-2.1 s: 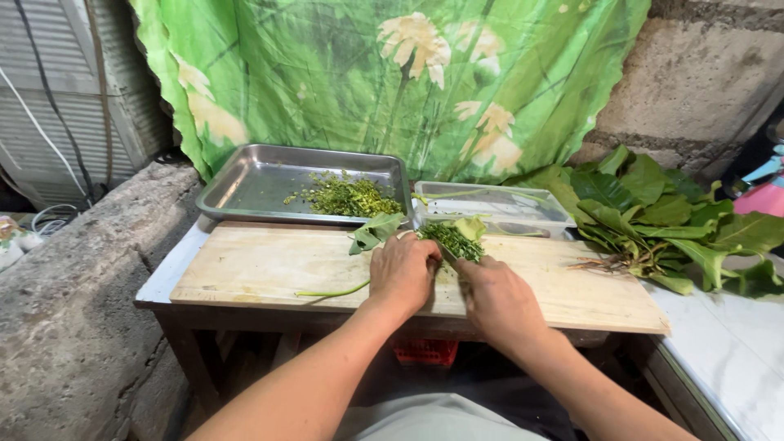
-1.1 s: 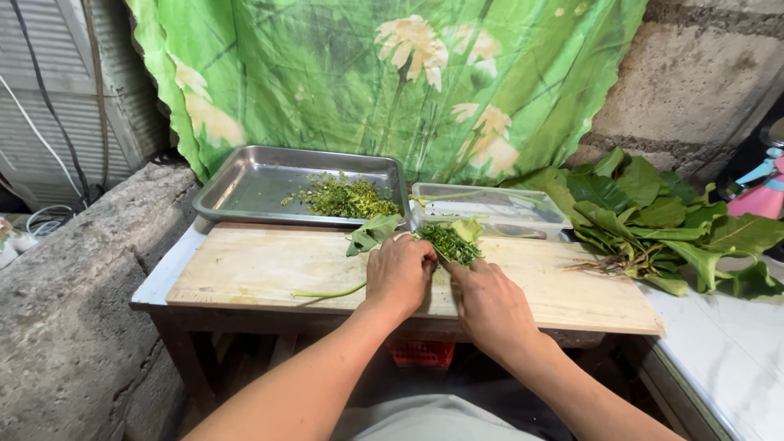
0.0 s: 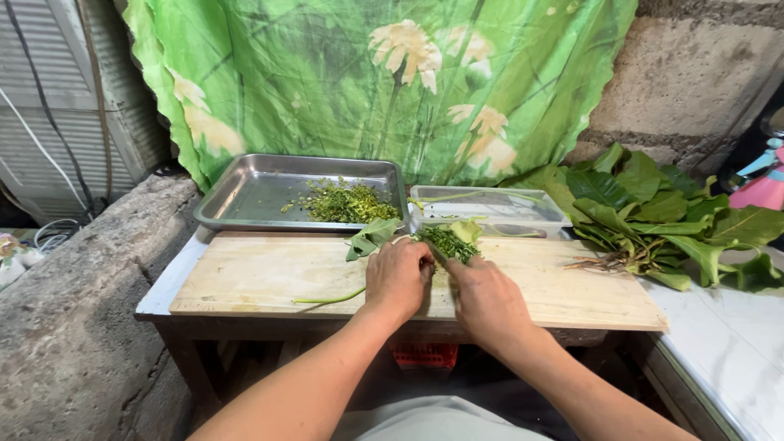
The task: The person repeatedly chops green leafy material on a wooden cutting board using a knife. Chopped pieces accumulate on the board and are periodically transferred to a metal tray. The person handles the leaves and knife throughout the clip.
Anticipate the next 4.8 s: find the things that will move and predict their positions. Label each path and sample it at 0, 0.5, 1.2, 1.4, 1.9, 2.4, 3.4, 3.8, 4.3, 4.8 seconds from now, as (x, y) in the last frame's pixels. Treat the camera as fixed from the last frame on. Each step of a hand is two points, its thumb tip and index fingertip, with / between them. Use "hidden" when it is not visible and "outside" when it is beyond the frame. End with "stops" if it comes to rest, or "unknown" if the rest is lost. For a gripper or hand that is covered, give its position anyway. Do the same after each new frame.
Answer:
kitchen knife: (434, 250) (438, 258) (438, 245) (440, 258) (439, 258) (437, 249) (433, 253) (438, 265) (440, 262) (437, 253)
right hand: (457, 283)/(449, 264) (460, 289)/(453, 271) (464, 275)/(456, 261) (468, 296)/(458, 276) (471, 297)/(458, 272) (466, 282)/(455, 266) (456, 282)/(447, 266) (463, 303)/(453, 281) (466, 298)/(457, 279) (469, 289)/(458, 274)

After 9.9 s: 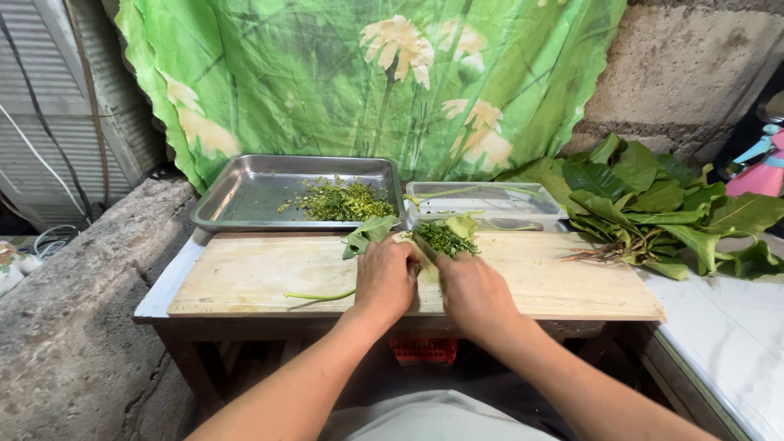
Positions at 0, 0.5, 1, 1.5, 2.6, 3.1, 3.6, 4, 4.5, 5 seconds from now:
right hand: (448, 275)/(440, 264) (454, 297)/(443, 276) (461, 291)/(450, 269) (452, 275)/(445, 261) (448, 281)/(442, 269) (448, 282)/(442, 271) (456, 299)/(442, 272) (459, 294)/(449, 273) (454, 282)/(447, 267) (453, 275)/(447, 266)

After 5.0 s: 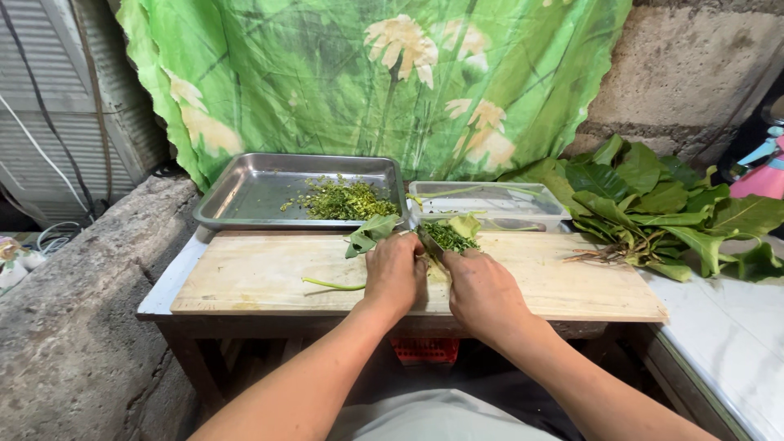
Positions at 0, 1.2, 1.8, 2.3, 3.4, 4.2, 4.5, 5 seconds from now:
kitchen knife: (429, 244) (426, 245) (430, 248) (424, 241) (422, 251) (426, 247) (429, 260) (428, 262)
right hand: (456, 275)/(449, 266) (457, 278)/(446, 266) (458, 281)/(450, 270) (449, 273)/(444, 267) (444, 280)/(438, 271) (458, 282)/(449, 270) (452, 294)/(446, 279) (458, 299)/(449, 285)

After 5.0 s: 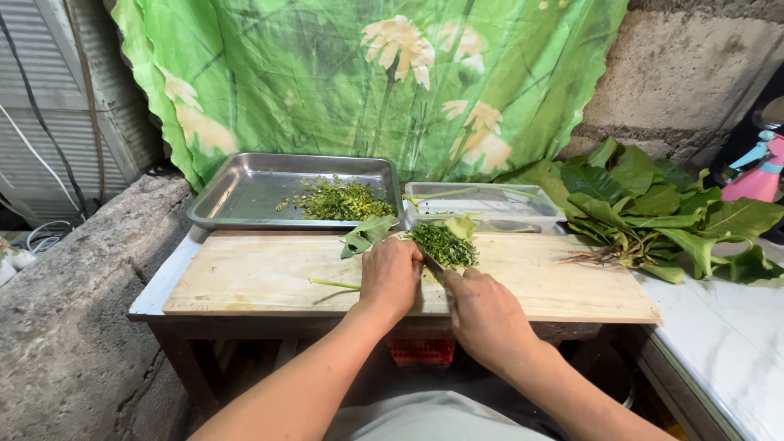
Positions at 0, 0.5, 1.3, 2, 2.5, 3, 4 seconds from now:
right hand: (459, 299)/(450, 285) (459, 291)/(451, 278) (453, 299)/(446, 284) (449, 294)/(444, 284) (455, 301)/(446, 286) (455, 289)/(450, 281) (456, 280)/(447, 268)

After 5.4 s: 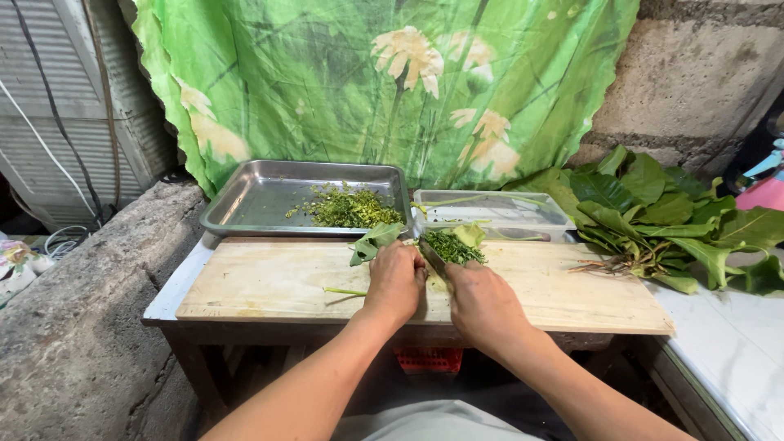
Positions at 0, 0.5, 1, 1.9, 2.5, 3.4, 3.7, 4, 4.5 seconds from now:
kitchen knife: (430, 255) (428, 261) (435, 268) (426, 253) (430, 254) (430, 273) (433, 269) stops
right hand: (454, 285)/(448, 277) (451, 293)/(443, 274) (461, 302)/(455, 289) (453, 286)/(446, 277) (460, 285)/(451, 278) (453, 308)/(446, 289) (461, 299)/(452, 285) stops

